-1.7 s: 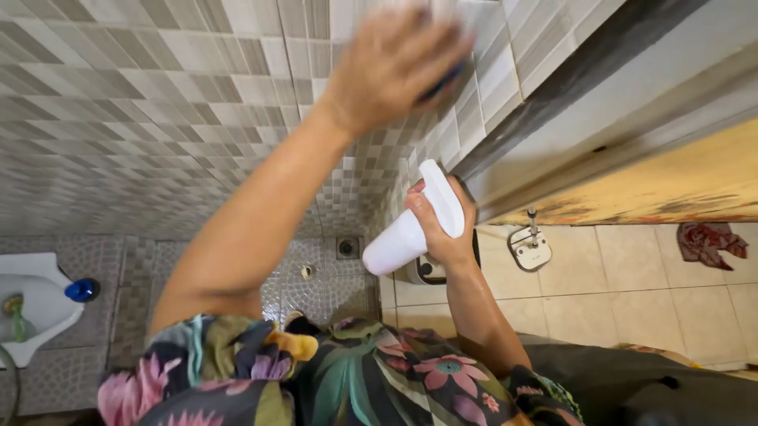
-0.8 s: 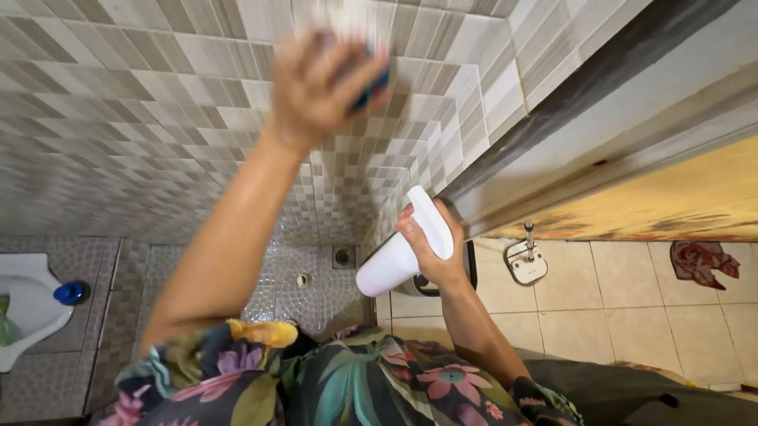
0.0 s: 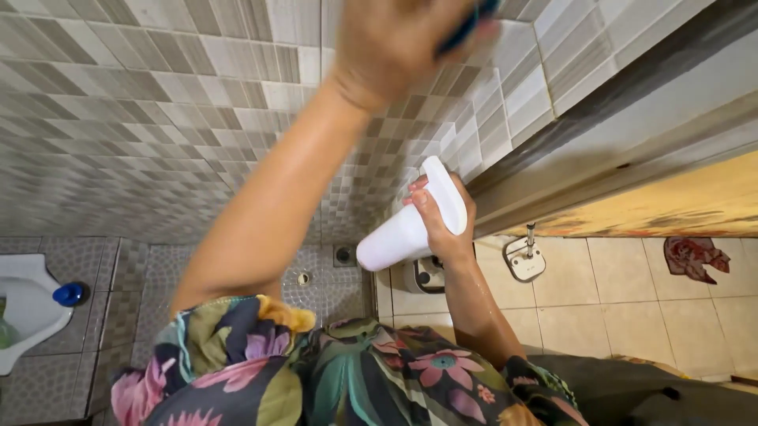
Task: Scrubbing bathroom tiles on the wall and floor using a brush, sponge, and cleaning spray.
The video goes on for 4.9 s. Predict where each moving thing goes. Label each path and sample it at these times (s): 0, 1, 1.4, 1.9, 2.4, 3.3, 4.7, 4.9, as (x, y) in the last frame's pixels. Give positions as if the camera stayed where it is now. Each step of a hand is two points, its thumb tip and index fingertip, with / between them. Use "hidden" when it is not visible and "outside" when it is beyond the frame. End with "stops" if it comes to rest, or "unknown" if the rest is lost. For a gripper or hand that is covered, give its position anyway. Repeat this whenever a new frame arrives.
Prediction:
round blue scrub brush: (467, 21) (405, 133) (350, 137) (338, 133) (280, 41) (384, 92) hidden (426, 132)
white spray bottle: (407, 227) (427, 247) (422, 255) (401, 243) (389, 243) (409, 241) (422, 256) (425, 260)
left hand: (442, 68)/(456, 27) (400, 154)/(409, 147) (369, 146)/(363, 133) (352, 156)/(344, 145) (319, 78)/(277, 40) (403, 124)/(406, 108) unknown
right hand: (418, 195)/(420, 184) (441, 216)/(442, 204) (435, 221)/(435, 210) (401, 214)/(407, 204) (379, 211)/(387, 204) (410, 208)/(413, 201) (425, 229)/(429, 220) (428, 228)/(431, 221)

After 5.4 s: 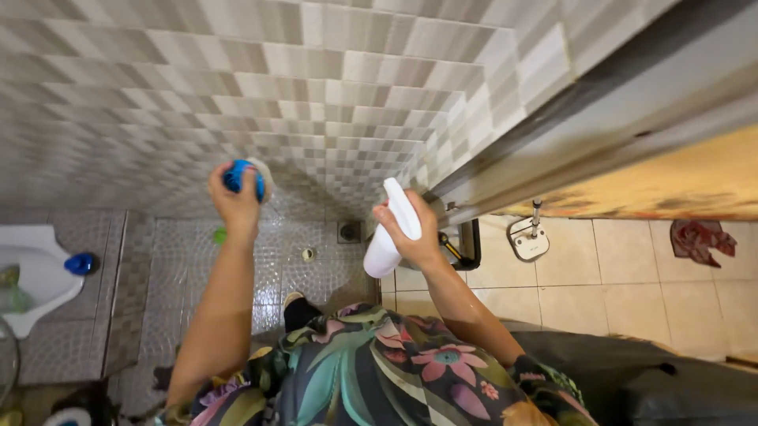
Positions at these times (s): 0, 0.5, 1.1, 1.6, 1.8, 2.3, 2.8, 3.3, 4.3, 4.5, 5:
round blue scrub brush: (246, 180) (239, 210) (199, 22) (294, 23) (265, 101) (243, 116) (204, 116) (149, 119) (312, 110) (308, 138) (308, 157)
white spray bottle: (390, 237) (319, 229) (316, 219) (382, 211) (377, 214) (377, 220) (364, 222) (332, 225) (380, 226) (382, 220) (387, 230)
left hand: (269, 176)/(255, 166) (204, 203)/(236, 188) (245, 41)/outside (336, 74)/(294, 46) (319, 92)/(283, 80) (289, 116)/(242, 100) (246, 110)/(181, 97) (167, 108)/(112, 107) (336, 137)/(324, 117) (339, 143)/(326, 126) (331, 166)/(314, 146)
right hand: (378, 210)/(385, 201) (303, 205)/(312, 197) (316, 188)/(323, 182) (382, 186)/(388, 179) (382, 181)/(387, 172) (380, 186)/(383, 177) (364, 190)/(368, 181) (336, 192)/(342, 180) (381, 200)/(385, 193) (381, 194)/(386, 187) (387, 200)/(391, 195)

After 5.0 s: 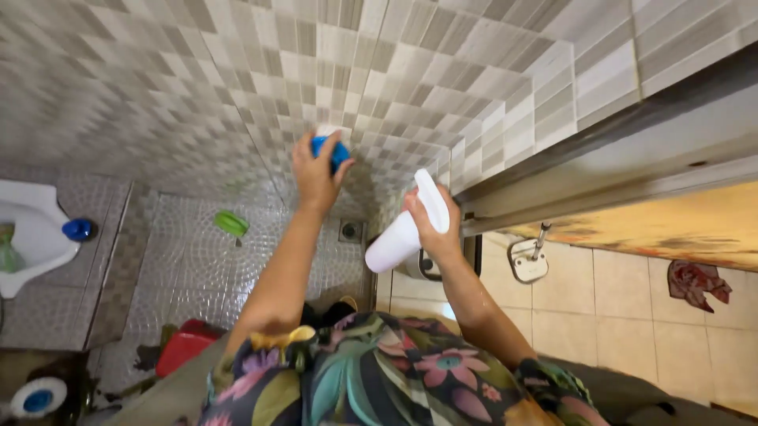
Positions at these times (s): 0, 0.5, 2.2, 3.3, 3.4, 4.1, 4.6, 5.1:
round blue scrub brush: (332, 148) (339, 216) outside hidden hidden outside (481, 125) (469, 146)
white spray bottle: (404, 231) (395, 241) outside (554, 316) (547, 314) (534, 324) (524, 306) (498, 281)
left hand: (352, 160)/(340, 138) (319, 204)/(322, 192) outside outside outside (641, 66)/outside (510, 148)/(508, 110) (486, 162)/(479, 123)
right hand: (409, 201)/(412, 196) (394, 213)/(396, 204) outside (644, 317)/(618, 306) (643, 312)/(612, 301) (620, 317)/(599, 304) (599, 295)/(575, 288) (545, 258)/(540, 247)

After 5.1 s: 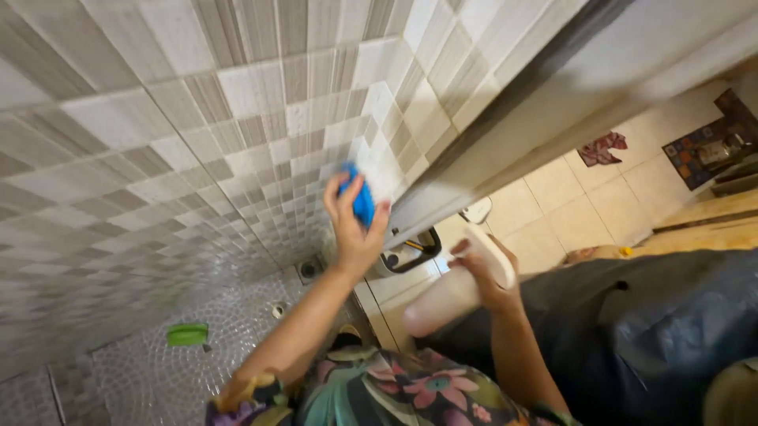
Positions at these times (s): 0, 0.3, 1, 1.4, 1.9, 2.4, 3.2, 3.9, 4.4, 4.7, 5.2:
round blue scrub brush: (365, 192) (382, 166) (363, 161) (410, 127) (419, 83) (409, 106) (397, 125) (415, 126) (454, 37) (448, 57) (410, 95)
white spray bottle: (456, 290) (437, 261) (407, 239) (456, 297) (433, 282) (430, 281) (441, 295) (421, 292) stops
left hand: (388, 196)/(362, 169) (415, 189)/(358, 130) (381, 181)/(340, 133) (440, 145)/(405, 93) (433, 132)/(413, 78) (449, 141)/(436, 95) (422, 116)/(400, 76) (433, 127)/(420, 86) (480, 58)/(448, 22) (465, 88)/(445, 44) (440, 117)/(424, 81)
right hand: (481, 250)/(474, 237) (444, 229)/(453, 202) (412, 189)/(428, 184) (475, 256)/(479, 245) (452, 248)/(454, 232) (454, 248)/(454, 237) (466, 257)/(465, 244) (439, 260)/(437, 247) (442, 260)/(440, 249) (437, 257)/(435, 246) (435, 263)/(436, 253)

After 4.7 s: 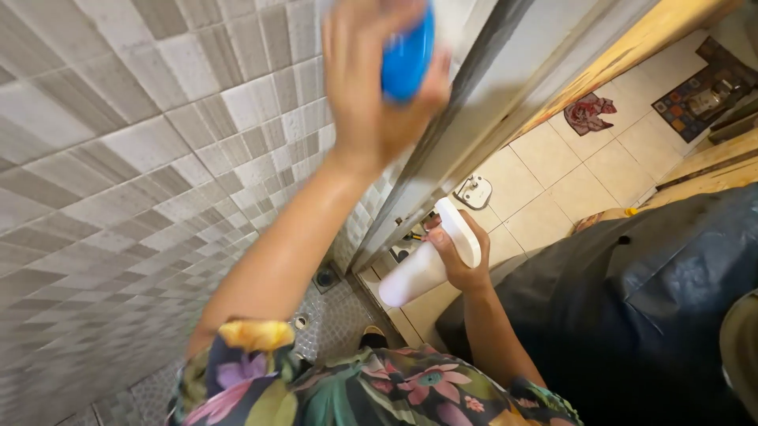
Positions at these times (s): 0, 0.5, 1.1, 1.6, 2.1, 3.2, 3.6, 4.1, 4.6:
round blue scrub brush: (410, 50) (385, 88) (385, 122) (378, 126) (387, 140) (359, 175) (345, 193) (345, 194) (353, 196)
white spray bottle: (425, 263) (427, 268) (428, 276) (430, 272) (428, 267) (435, 278) (437, 273) (442, 271) (433, 271)
left hand: (429, 74)/(404, 39) (414, 103)/(393, 73) (403, 119)/(382, 90) (399, 128)/(374, 105) (418, 138)/(394, 115) (374, 173)/(353, 158) (360, 183)/(337, 174) (355, 188)/(333, 181) (359, 198)/(334, 187)
right hand: (437, 233)/(434, 225) (436, 240)/(436, 231) (441, 245)/(438, 233) (440, 242)/(437, 232) (434, 240)/(431, 229) (443, 253)/(438, 242) (445, 243)/(441, 231) (448, 239)/(443, 228) (436, 242)/(432, 231)

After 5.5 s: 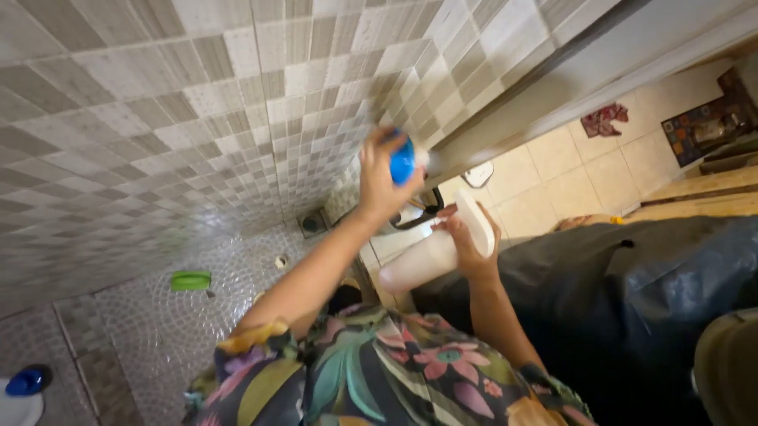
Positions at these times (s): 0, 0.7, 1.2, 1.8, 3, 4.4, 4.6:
round blue scrub brush: (403, 157) (413, 130) (405, 140) (226, 276) (218, 322) (213, 341) (213, 341)
white spray bottle: (432, 251) (442, 252) (434, 241) (330, 238) (234, 262) (292, 260) (337, 257)
green handled scouring pad: (189, 280) (189, 280) (189, 280) (189, 280) (189, 280) (228, 265) (290, 256)
left hand: (416, 157)/(393, 126) (440, 125)/(407, 94) (420, 145)/(396, 111) (194, 269)/(202, 258) (219, 316)/(210, 320) (271, 282)/(256, 266) (331, 282)/(315, 261)
right hand: (452, 221)/(448, 206) (461, 219)/(458, 204) (448, 212)/(445, 203) (329, 216)/(331, 204) (233, 270)/(223, 262) (289, 262)/(285, 240) (329, 257)/(329, 230)

